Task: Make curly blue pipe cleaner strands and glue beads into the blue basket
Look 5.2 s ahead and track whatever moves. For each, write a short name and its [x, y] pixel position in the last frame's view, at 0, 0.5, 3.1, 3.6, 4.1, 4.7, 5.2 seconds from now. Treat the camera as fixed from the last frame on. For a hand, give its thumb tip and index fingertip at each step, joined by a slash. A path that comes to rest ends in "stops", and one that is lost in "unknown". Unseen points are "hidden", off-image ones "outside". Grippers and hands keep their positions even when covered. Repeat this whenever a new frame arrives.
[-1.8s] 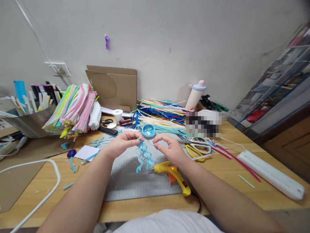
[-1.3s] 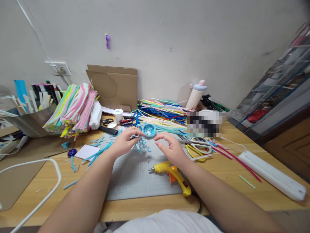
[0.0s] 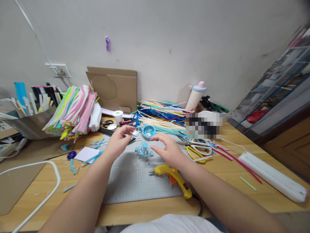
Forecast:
curly blue pipe cleaner bunch: [143, 151] [141, 150] hidden hidden hidden [163, 139] [163, 139]
small blue basket: [149, 132] [149, 132] [148, 133] [134, 159] stops
left hand: [133, 135]/[136, 130] [132, 140]/[133, 140] [145, 133]/[143, 130] [130, 161]/[131, 157] [130, 160]/[130, 152] [128, 160]/[129, 152] [130, 175]/[134, 171]
right hand: [151, 146]/[150, 141] [144, 151]/[142, 144] unknown

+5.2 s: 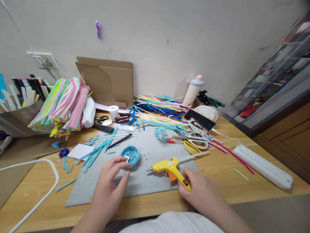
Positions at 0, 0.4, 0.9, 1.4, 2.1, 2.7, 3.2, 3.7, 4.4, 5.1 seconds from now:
small blue basket: [130, 156] [130, 156] [130, 156] [130, 156] [130, 156] [136, 158] [144, 150] stops
yellow hot glue gun: [171, 170] [167, 171] [91, 168] [30, 173] [4, 174] [14, 167] stops
white spool of clear bead string: [114, 113] [114, 113] [114, 113] [114, 113] [114, 113] [112, 113] [114, 113] [97, 98] [144, 146] [166, 148]
left hand: [127, 172]/[131, 168] [94, 184]/[93, 171] [105, 209]/[105, 185] [29, 190]/[26, 192] [20, 174]/outside [113, 115]/[108, 108] [117, 110]/[114, 106] [101, 96]/[90, 89] [147, 142]/[137, 129] [127, 136]/[130, 138]
right hand: [182, 183]/[185, 184] [175, 188]/[180, 184] [88, 199]/[87, 188] outside/[50, 231] [135, 176]/[127, 165] [145, 166]/[142, 170] [162, 160]/[152, 157] [162, 156]/[155, 154] [145, 155]/[141, 134] [170, 138]/[157, 138]

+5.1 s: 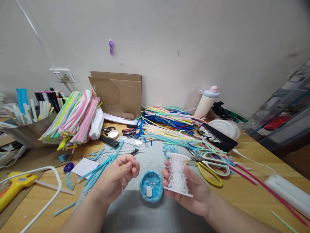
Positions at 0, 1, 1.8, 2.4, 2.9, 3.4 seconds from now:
white spool of clear bead string: [178, 175] [168, 197] [179, 181] [190, 203] [194, 204] [200, 193]
left hand: [134, 162]/[136, 163] [129, 152]/[131, 150] [131, 168]/[137, 170] [173, 206]/[170, 211] [175, 213]/[170, 216] [176, 209]/[167, 213]
right hand: [184, 168]/[168, 164] [182, 194]/[159, 176] [183, 174]/[170, 165] [189, 195]/[181, 187] [190, 194]/[183, 190] [201, 177]/[186, 181]

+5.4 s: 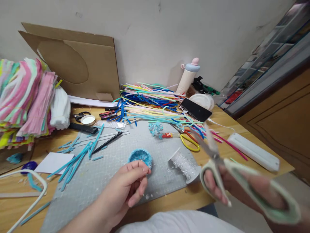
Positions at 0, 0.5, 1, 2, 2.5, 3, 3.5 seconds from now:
white-handled scissors: [228, 170] [199, 216] [186, 214] [189, 199] [217, 188] [231, 173] [201, 173]
left hand: [149, 165]/[148, 175] [154, 171]/[151, 180] [160, 178]/[153, 184] [137, 167]/[131, 174] [122, 152]/[118, 156] [141, 159]/[140, 156] [182, 189]/[181, 184]
right hand: [239, 179]/[208, 186] outside outside [184, 205]/[193, 222] [219, 187]/[211, 207] [214, 177]/[215, 179] [191, 177]/[199, 169]

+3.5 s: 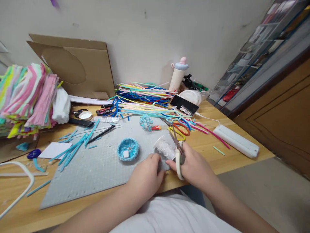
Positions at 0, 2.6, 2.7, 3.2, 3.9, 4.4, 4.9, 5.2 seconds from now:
white spool of clear bead string: [166, 149] [206, 183] [195, 174] [192, 128] [187, 131] stops
white-handled scissors: [178, 155] [217, 156] [209, 158] [212, 131] [181, 160] [169, 176] [174, 176] [171, 181]
left hand: [162, 171]/[162, 167] [125, 132]/[124, 140] [114, 129]/[114, 136] [122, 171]/[121, 179] [124, 177]/[126, 174] [121, 166]/[121, 174] [117, 160]/[116, 163] [126, 157]/[121, 164]
right hand: [170, 160]/[178, 154] [222, 165]/[202, 160] [203, 165]/[198, 160] [197, 132]/[203, 133] [173, 165]/[176, 171] [162, 183]/[171, 195] [169, 178]/[176, 199] [168, 187]/[176, 204]

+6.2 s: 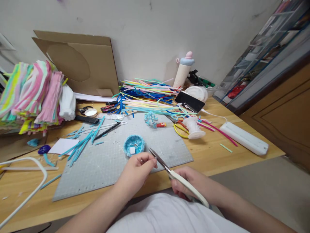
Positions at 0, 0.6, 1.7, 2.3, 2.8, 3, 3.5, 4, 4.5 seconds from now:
white-handled scissors: [176, 175] [179, 172] [209, 165] [209, 163] [208, 159] [208, 156] [204, 154] [203, 154] [201, 162]
left hand: [158, 160]/[156, 168] [139, 145]/[137, 152] [174, 139]/[174, 134] [168, 152]/[171, 153] [170, 138]/[171, 140] [171, 139]/[171, 140] [170, 139]/[171, 140] [164, 130]/[172, 142] [180, 146]/[178, 153]
right hand: [168, 186]/[179, 192] [172, 176]/[183, 189] [206, 167]/[208, 181] [200, 168]/[209, 178] [200, 163]/[212, 173] [202, 158]/[213, 170] [197, 154]/[207, 169] [195, 154]/[208, 169] [191, 166]/[207, 176]

